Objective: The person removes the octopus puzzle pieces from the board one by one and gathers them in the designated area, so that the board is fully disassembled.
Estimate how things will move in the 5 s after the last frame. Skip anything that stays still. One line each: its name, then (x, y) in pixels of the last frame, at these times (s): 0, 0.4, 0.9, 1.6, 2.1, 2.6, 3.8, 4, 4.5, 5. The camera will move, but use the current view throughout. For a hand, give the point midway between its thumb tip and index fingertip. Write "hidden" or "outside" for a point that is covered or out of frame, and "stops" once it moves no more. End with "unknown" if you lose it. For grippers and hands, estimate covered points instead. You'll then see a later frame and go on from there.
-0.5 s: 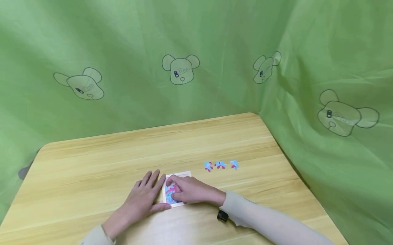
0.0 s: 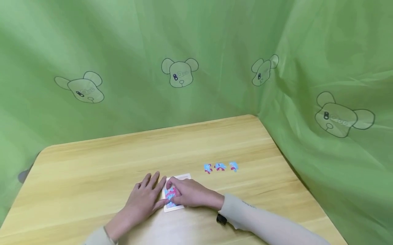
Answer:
blue puzzle piece with pink stripe: (170, 192) (170, 192) (170, 192) (172, 193) (189, 187) (207, 183) (211, 181) stops
right hand: (179, 193) (179, 193) (181, 192) (184, 189) (202, 184) (218, 180) (224, 179) (225, 179) (224, 177) (222, 175)

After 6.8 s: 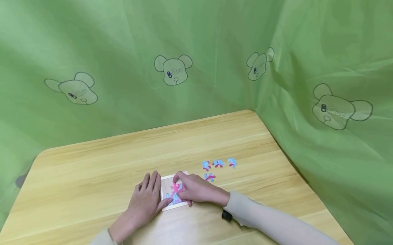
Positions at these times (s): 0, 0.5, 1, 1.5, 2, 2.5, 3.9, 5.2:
pink puzzle piece: (176, 188) (176, 188) (176, 188) (177, 187) (182, 182) (199, 176) (221, 175) (220, 174)
right hand: (186, 188) (186, 188) (187, 186) (189, 185) (194, 180) (211, 175) (233, 172) (231, 175)

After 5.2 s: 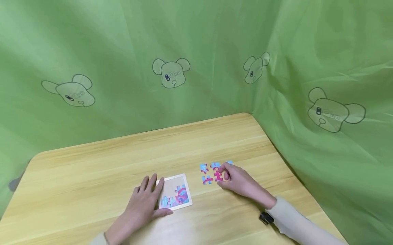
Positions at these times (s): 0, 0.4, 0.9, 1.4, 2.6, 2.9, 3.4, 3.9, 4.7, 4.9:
left hand: (178, 193) (178, 193) (175, 191) (175, 191) (175, 191) (175, 191) (174, 188) (175, 189) (171, 186) (171, 186)
right hand: (228, 177) (223, 177) (198, 188) (187, 190) (189, 189) (191, 190) (191, 189) (192, 189) (193, 187) (196, 185)

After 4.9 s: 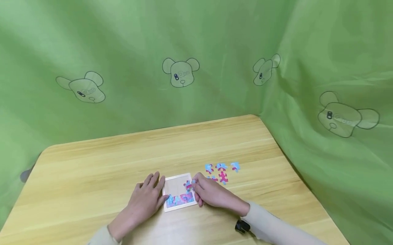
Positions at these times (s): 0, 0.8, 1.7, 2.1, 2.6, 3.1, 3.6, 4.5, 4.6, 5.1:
blue puzzle piece with pink curve: (189, 185) (211, 179) (235, 177) stops
left hand: (177, 185) (179, 193) stops
right hand: (202, 184) (222, 179) (246, 176) (249, 175) (248, 174) (248, 174) (248, 176) (219, 186) (212, 188) (188, 197)

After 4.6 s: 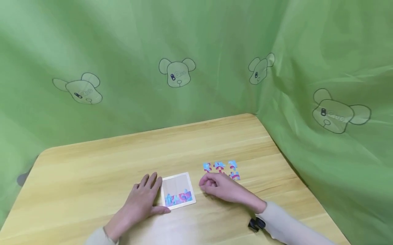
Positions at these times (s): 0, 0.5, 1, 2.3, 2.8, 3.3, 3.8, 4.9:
blue corner puzzle piece: (170, 200) (170, 200) (170, 200) (169, 199) (169, 198) (176, 194) (194, 190) (213, 191)
right hand: (210, 187) (186, 196) (182, 198) (181, 198) (181, 198) (188, 193) (205, 189) (224, 189)

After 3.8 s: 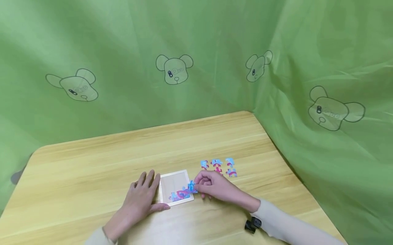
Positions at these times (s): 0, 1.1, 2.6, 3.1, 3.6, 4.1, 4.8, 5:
blue corner puzzle piece: (192, 187) (211, 188) hidden hidden (210, 185) (210, 185) hidden hidden
right hand: (204, 187) (223, 186) (193, 190) (186, 197) stops

